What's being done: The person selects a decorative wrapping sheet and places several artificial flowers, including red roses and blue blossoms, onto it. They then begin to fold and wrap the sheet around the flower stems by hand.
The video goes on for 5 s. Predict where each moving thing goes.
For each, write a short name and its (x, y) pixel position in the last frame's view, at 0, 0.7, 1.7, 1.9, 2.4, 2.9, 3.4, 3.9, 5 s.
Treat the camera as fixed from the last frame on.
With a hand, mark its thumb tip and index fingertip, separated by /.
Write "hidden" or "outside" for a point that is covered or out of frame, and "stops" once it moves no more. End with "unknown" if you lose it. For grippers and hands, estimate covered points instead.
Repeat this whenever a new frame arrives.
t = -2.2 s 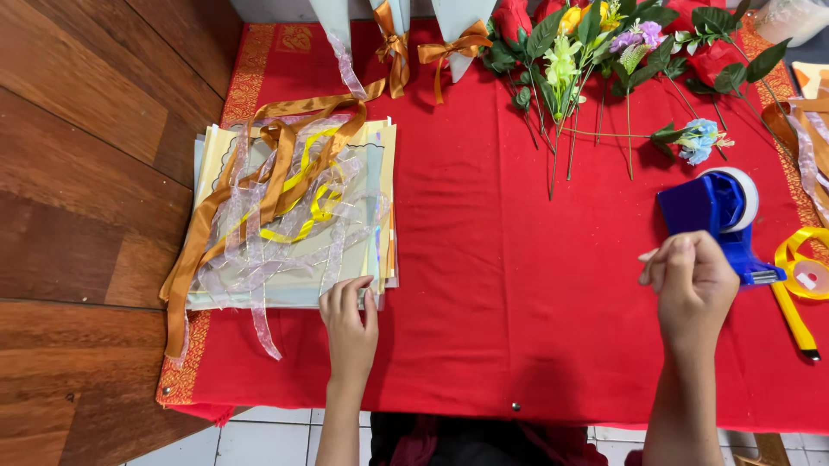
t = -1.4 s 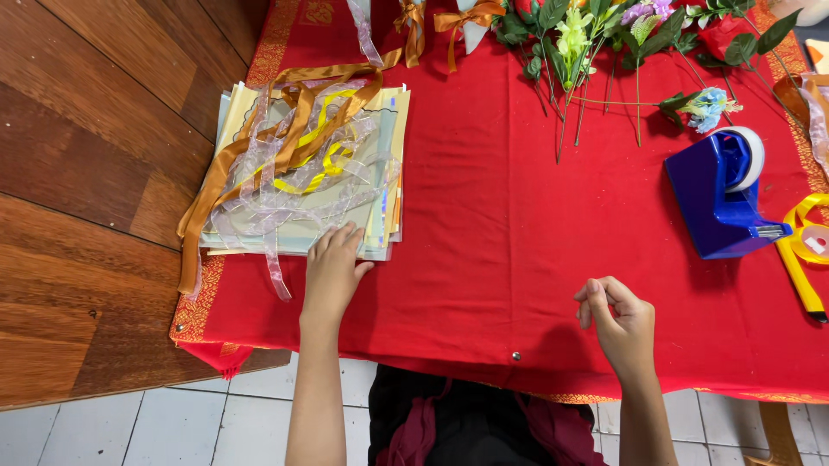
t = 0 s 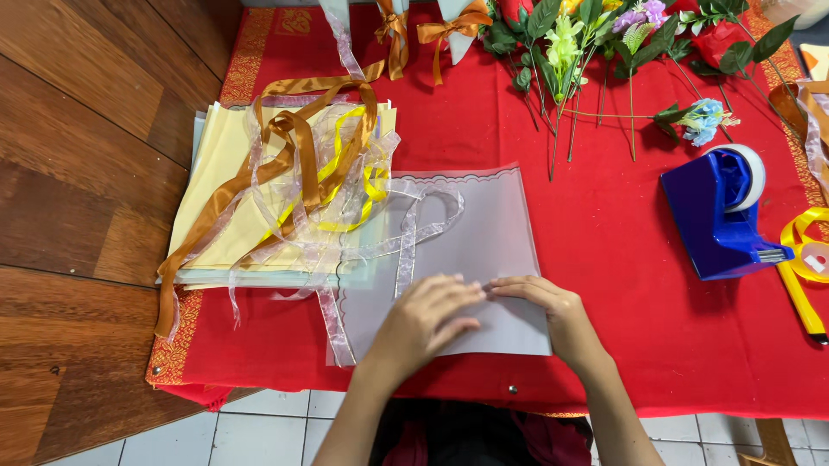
translucent scalloped wrapping sheet: (438, 263) (544, 239) (525, 233) (525, 233) (525, 233) (525, 233) (523, 232) (493, 194) (566, 243)
tangle of orange, yellow and sheer ribbons: (298, 188) (284, 172) stops
left hand: (477, 327)/(483, 295) (320, 192)/(340, 179) (480, 263)/(471, 228) (476, 262)/(470, 229) (476, 262)/(469, 230) (477, 260)/(469, 229) (477, 263)/(470, 229) (408, 241)/(469, 219) (528, 240)/(572, 163)
right hand: (524, 301)/(491, 297) (621, 314)/(597, 296) (567, 300)/(562, 282) (585, 298)/(577, 285) (601, 297)/(591, 285) (602, 292)/(621, 273) (612, 249)/(666, 221) (491, 313)/(471, 300) (597, 328)/(585, 297)

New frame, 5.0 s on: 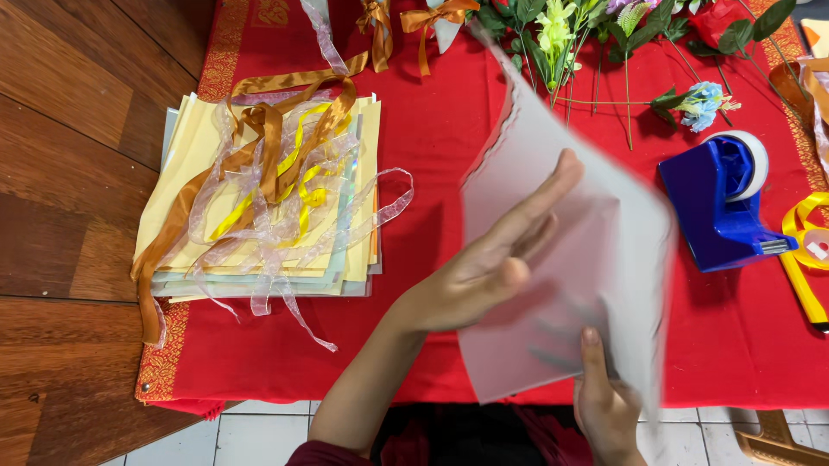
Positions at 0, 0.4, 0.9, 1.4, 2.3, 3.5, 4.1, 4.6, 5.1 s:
translucent scalloped wrapping sheet: (563, 246) (526, 250) (524, 267) stops
pale green flower stem: (554, 49) (554, 49) (554, 49) (556, 43) (565, 11) (503, 63) (486, 83) (487, 92) (474, 74)
blue blossom stem with dark leaves: (671, 104) (671, 104) (671, 104) (671, 104) (671, 104) (684, 90) (520, 46) (476, 71) (489, 68)
left hand: (522, 267)/(569, 171) (528, 276)/(524, 225) (529, 274)/(523, 241) (521, 204)/(515, 205) (522, 201)/(516, 202) (506, 172)/(508, 160) (488, 159)/(513, 169) (478, 159)/(504, 166) (482, 158)/(506, 164)
right hand: (597, 334)/(584, 300) (582, 314)/(622, 291) (635, 246)/(656, 213) (540, 140)/(552, 139) (556, 124)/(552, 118) (632, 91)/(629, 78) (512, 128)/(512, 104) (554, 92)/(549, 82) (564, 56)/(568, 50)

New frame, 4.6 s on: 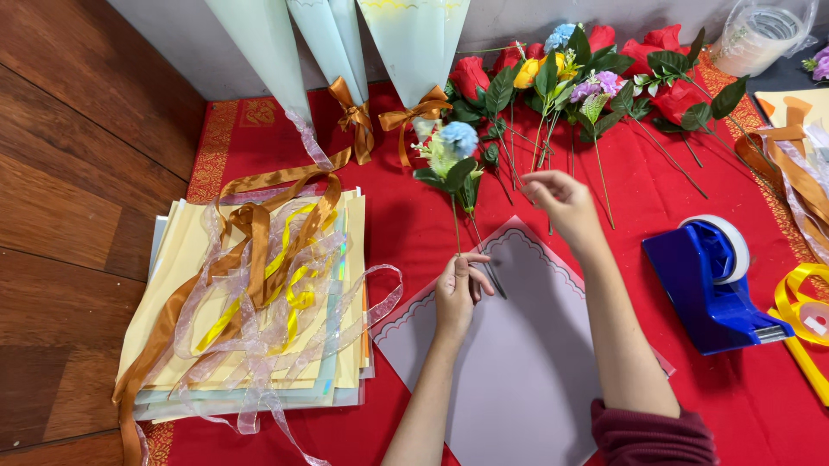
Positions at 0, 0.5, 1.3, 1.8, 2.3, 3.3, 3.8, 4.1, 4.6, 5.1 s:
pale green flower stem: (464, 192) (451, 176) (455, 180) (461, 186) (463, 186) (460, 187) (456, 185) (456, 185) (457, 185) (454, 170)
blue blossom stem with dark leaves: (451, 175) (466, 171) (459, 174) (444, 180) (443, 191) (439, 191) (436, 190) (436, 189) (443, 166) (305, 211)
blue blossom stem with light green leaves: (560, 58) (552, 56) (601, 56) (551, 73) (541, 67) (523, 57) (540, 45) (535, 60) (526, 90) (491, 189)
red rose with leafy stem: (591, 54) (584, 48) (572, 70) (529, 78) (555, 59) (563, 77) (580, 69) (668, 54) (491, 117) (330, 153)
left hand: (461, 256)/(487, 259) (465, 254)/(490, 258) (465, 257)/(478, 240) (464, 257)/(480, 245) (463, 257)/(478, 250) (462, 256)/(477, 251) (462, 255)/(477, 250) (462, 255)/(476, 251) (457, 256)/(474, 237) (382, 256)/(400, 256)
right hand: (529, 186)/(523, 175) (537, 138)/(540, 132) (562, 156)/(565, 143) (550, 159)/(563, 123) (559, 152)/(564, 119) (563, 155)/(568, 138) (578, 147)/(573, 130) (636, 135)/(641, 99) (481, 209)/(486, 202) (435, 222)/(442, 193)

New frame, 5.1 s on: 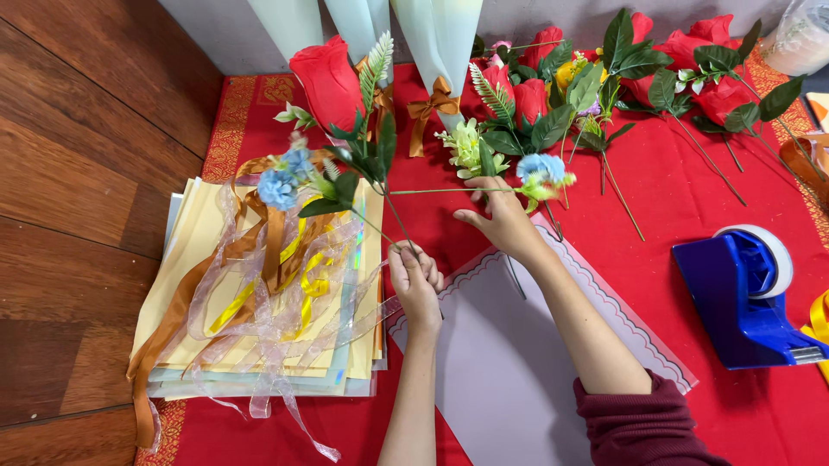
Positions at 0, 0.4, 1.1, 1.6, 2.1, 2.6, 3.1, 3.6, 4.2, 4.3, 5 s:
pale green flower stem: (481, 162) (526, 151) (544, 155) stops
blue blossom stem with dark leaves: (324, 197) (311, 203) (322, 194) (335, 186) (334, 186) (333, 185) (335, 186) (340, 183) (335, 181) (342, 181) (405, 213)
blue blossom stem with light green leaves: (525, 186) (592, 195) (592, 195) (592, 195) (592, 195) (592, 195) (592, 195) (592, 195) (592, 195) (592, 195) (624, 231)
red rose with leafy stem: (356, 140) (344, 145) (358, 133) (369, 127) (368, 129) (371, 128) (373, 128) (373, 126) (366, 129) (367, 133) (440, 184)
wrapped cone bouquet with orange bow: (438, 44) (438, 44) (438, 44) (443, 32) (456, 35) (439, 35) (437, 34) (441, 70) stops
left hand: (401, 248)/(419, 249) (392, 248)/(407, 248) (401, 239)/(415, 245) (408, 233)/(423, 240) (406, 232)/(422, 240) (407, 232)/(423, 240) (410, 233)/(424, 241) (410, 233)/(425, 240) (403, 235)/(421, 232) (403, 239)/(419, 230) (447, 284)/(460, 286)
right hand: (457, 215)/(466, 185) (534, 189)/(537, 177) (430, 94)/(487, 46) (442, 66)/(461, 42) (458, 69)/(469, 43) (454, 65)/(456, 42) (474, 31)/(496, 26) (427, 74)/(498, 29) (494, 121)/(486, 106) (527, 190)/(520, 177) (579, 265)/(567, 257)

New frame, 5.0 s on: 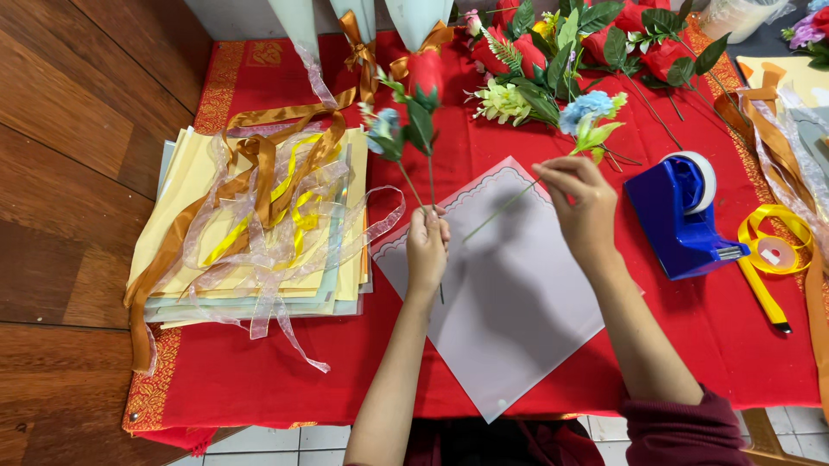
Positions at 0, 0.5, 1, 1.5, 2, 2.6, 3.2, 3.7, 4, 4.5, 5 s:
blue blossom stem with dark leaves: (391, 145) (491, 168) (499, 158) (522, 161) (521, 161) (523, 158) (525, 169) (521, 165) (526, 169) (512, 175) (499, 180)
blue blossom stem with light green leaves: (580, 140) (542, 180) (545, 172) (568, 179) (571, 177) (575, 175) (589, 182) (582, 179) (580, 178) (588, 173) (596, 176)
red rose with leafy stem: (422, 116) (530, 139) (536, 129) (568, 131) (566, 132) (574, 128) (591, 137) (581, 138) (581, 136) (572, 144) (573, 148)
left hand: (430, 211)/(442, 213) (494, 249)/(511, 252) (492, 248)/(518, 255) (508, 256)/(533, 266) (521, 264)/(534, 279) (517, 260)/(531, 277) (523, 266)/(544, 280) (518, 264)/(540, 275) (514, 261)/(537, 274) (527, 264)/(542, 279) (525, 264)/(544, 257)
right hand: (545, 180)/(534, 170) (516, 236)/(502, 225) (530, 235)/(517, 218) (527, 238)/(509, 241) (528, 238)/(514, 235) (523, 242)/(509, 234) (539, 237)/(522, 234) (539, 232)/(518, 228) (543, 232)/(531, 209) (557, 222)/(543, 199) (546, 225)/(537, 210)

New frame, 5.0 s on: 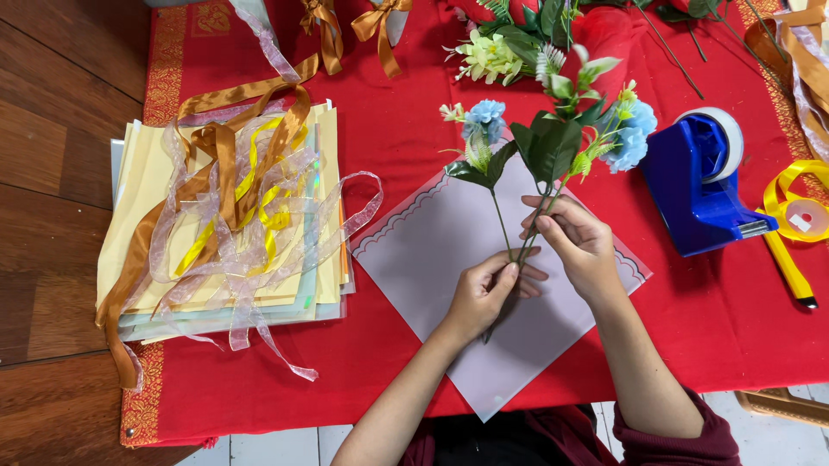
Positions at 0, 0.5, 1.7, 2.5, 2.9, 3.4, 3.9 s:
blue blossom stem with dark leaves: (484, 166) (500, 157) (524, 162) (560, 174) (510, 165) (556, 151) (500, 144)
blue blossom stem with light green leaves: (598, 153) (581, 152) (610, 170) (635, 190) (592, 162) (592, 126) (582, 158)
red rose with leafy stem: (570, 123) (555, 129) (585, 137) (629, 153) (571, 126) (622, 146) (549, 123)
left hand: (516, 263)/(538, 252) (510, 265)/(532, 261) (531, 275)/(548, 279) (544, 285)/(558, 295) (527, 272)/(543, 278) (543, 285)/(558, 288) (528, 274)/(539, 290)
right hand: (539, 219)/(529, 199) (527, 224)/(514, 209) (552, 215)/(543, 219) (603, 208)/(589, 204) (535, 238)/(525, 221) (555, 226)/(559, 216) (548, 229)/(525, 211)

